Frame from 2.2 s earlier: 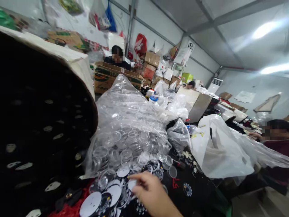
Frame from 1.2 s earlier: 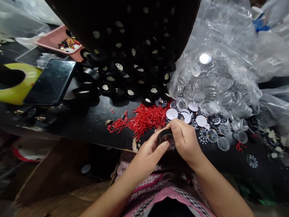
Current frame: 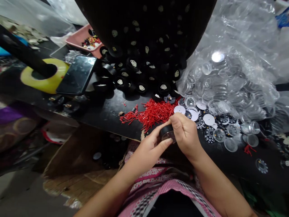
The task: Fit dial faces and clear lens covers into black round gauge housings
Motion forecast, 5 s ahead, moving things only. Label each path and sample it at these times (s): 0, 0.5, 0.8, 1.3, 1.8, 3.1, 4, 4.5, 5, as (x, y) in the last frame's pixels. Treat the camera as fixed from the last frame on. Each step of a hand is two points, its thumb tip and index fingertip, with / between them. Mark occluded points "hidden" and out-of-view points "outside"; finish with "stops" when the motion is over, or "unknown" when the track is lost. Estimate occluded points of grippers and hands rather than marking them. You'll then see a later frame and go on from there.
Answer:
black round gauge housing: (167, 133) (168, 132) (173, 140) hidden hidden hidden hidden hidden hidden
clear lens cover: (169, 137) (169, 136) (174, 144) hidden hidden hidden hidden hidden hidden
black round gauge housing: (157, 96) (157, 96) (157, 96) (157, 96) (146, 94) (164, 128) (169, 133) (168, 132) (170, 134)
black printed dial face: hidden hidden hidden hidden hidden (183, 127) (172, 135) (177, 133) (174, 136)
left hand: (172, 137)/(173, 122) (174, 135)/(173, 121) (179, 145)/(179, 129) (120, 147)/(117, 132) (153, 102)/(146, 86) (160, 126)/(166, 123) (168, 135)/(170, 126) (167, 131)/(171, 126) (171, 135)/(173, 127)
right hand: (171, 118)/(168, 128) (171, 124)/(168, 126) (176, 122)/(178, 137) (162, 129)/(162, 136) (172, 132)/(170, 136) (184, 122)/(184, 121) (173, 130)/(179, 133) (180, 129)/(181, 128) (174, 131)/(178, 133)

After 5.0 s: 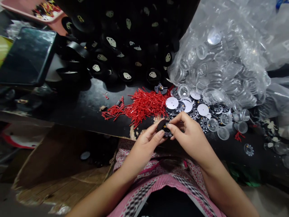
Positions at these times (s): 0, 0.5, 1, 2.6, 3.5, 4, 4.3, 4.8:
black round gauge housing: (163, 128) (163, 131) (152, 122) (163, 128) (163, 124) (166, 125) (164, 124) (159, 123)
black printed dial face: (168, 130) (168, 134) (167, 129) (165, 131) (166, 127) (169, 128) (232, 144) (251, 150)
left hand: (164, 130)/(166, 120) (159, 132)/(162, 121) (146, 119)/(151, 113) (164, 131)/(161, 122) (167, 128)/(167, 117) (167, 129)/(166, 120) unknown
right hand: (168, 125)/(171, 127) (169, 128)/(175, 130) (168, 122)/(170, 122) (166, 126)/(174, 128) (169, 122)/(171, 124) (168, 123)/(173, 126) (240, 140)/(232, 136) (176, 125)/(174, 114)

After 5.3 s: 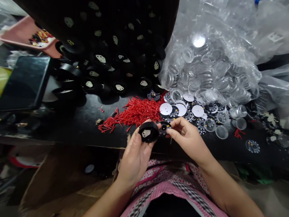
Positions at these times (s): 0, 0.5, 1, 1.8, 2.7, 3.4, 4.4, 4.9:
black round gauge housing: (148, 132) (161, 132) (162, 135) (140, 131) (155, 126) (155, 128) (162, 128) (160, 124)
black printed dial face: (164, 128) (165, 133) (163, 137) (141, 131) (156, 125) (156, 131) (163, 128) (160, 124)
red gauge needle: hidden hidden hidden hidden (155, 129) (156, 132) (163, 128) (160, 124)
clear lens cover: hidden hidden hidden hidden hidden hidden (203, 95) (171, 121)
left hand: (138, 129)/(148, 121) (160, 135)/(162, 125) (165, 140)/(165, 129) (139, 131)/(141, 126) (156, 128)/(156, 120) (156, 133)/(156, 124) (158, 127)/(159, 118) (153, 121)/(162, 120)
right hand: (169, 129)/(171, 128) (166, 129)/(166, 127) (167, 134)/(168, 129) (158, 120)/(160, 122) (161, 128)/(161, 133) (161, 133)/(167, 143) (204, 99)/(199, 91) (179, 118)/(172, 109)

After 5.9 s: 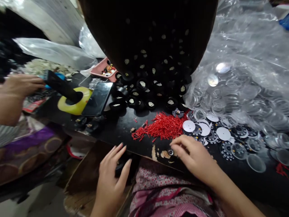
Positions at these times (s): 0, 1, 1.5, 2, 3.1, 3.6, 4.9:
black round gauge housing: (151, 104) (168, 151) (169, 150) (163, 144) (169, 144) (170, 143) (167, 149)
black printed dial face: hidden hidden (200, 126) (200, 130) (195, 139) (193, 142) (168, 150)
left hand: (133, 162)/(129, 147) (174, 156)/(170, 141) (168, 146)/(169, 138) (157, 136)/(164, 135) (163, 139)/(173, 138) (163, 139)/(171, 134) (170, 153)/(169, 143)
right hand: (174, 147)/(172, 150) (175, 159)/(170, 143) (198, 124)/(195, 123) (202, 129)/(201, 125) (192, 139)/(189, 127) (194, 139)/(191, 131) (184, 144)/(184, 144)

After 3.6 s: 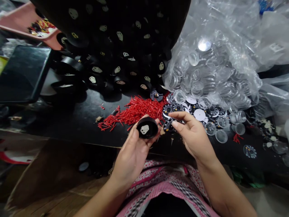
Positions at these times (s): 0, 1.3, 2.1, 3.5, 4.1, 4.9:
black round gauge housing: (147, 128) (141, 136) (139, 133) (151, 128) (155, 124) (161, 131)
black printed dial face: (171, 125) (143, 136) (141, 133) (154, 130) (156, 124) hidden
red gauge needle: hidden hidden (155, 132) (154, 131) (156, 124) hidden
clear lens cover: hidden (177, 96) (177, 96) (177, 96) (180, 95) (164, 135)
left hand: (136, 125)/(147, 118) (146, 139)/(145, 129) (139, 132)/(143, 125) (154, 134)/(154, 119) (151, 125)/(153, 117) (162, 133)/(162, 118)
right hand: (172, 122)/(169, 114) (162, 128)/(162, 129) (158, 131)/(161, 135) (160, 132)/(157, 131) (180, 101)/(179, 100) (165, 117)/(165, 125)

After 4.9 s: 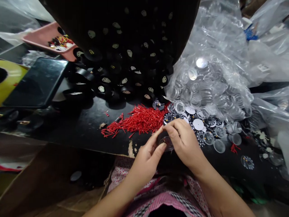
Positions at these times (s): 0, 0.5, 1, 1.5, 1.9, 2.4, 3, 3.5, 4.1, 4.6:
black round gauge housing: (164, 140) (116, 174) hidden hidden hidden hidden hidden hidden hidden hidden
clear lens cover: (167, 143) (118, 177) hidden hidden hidden hidden hidden hidden hidden hidden
black round gauge housing: (101, 89) (101, 89) (100, 89) (148, 141) (151, 142) (170, 121) (155, 131) (162, 135) (165, 139) (163, 137)
black printed dial face: hidden hidden hidden hidden hidden (179, 122) (170, 133) (164, 136) (167, 140) (166, 139)
left hand: (164, 142)/(164, 127) (117, 172)/(120, 158) (105, 93)/(102, 78) (152, 147)/(148, 127) (150, 139)/(154, 137) (166, 118)/(169, 118) (149, 127)/(156, 122) (162, 137)/(162, 127) (164, 140)/(166, 130) (163, 139)/(166, 129)
right hand: (168, 127)/(167, 134) (160, 133)/(157, 137) (155, 144)/(155, 152) (151, 142)/(152, 140) (182, 118)/(180, 114) (182, 127)/(176, 122) (169, 135)/(167, 131) (170, 132)/(170, 132) (169, 136)/(174, 138) (169, 135)/(168, 135)

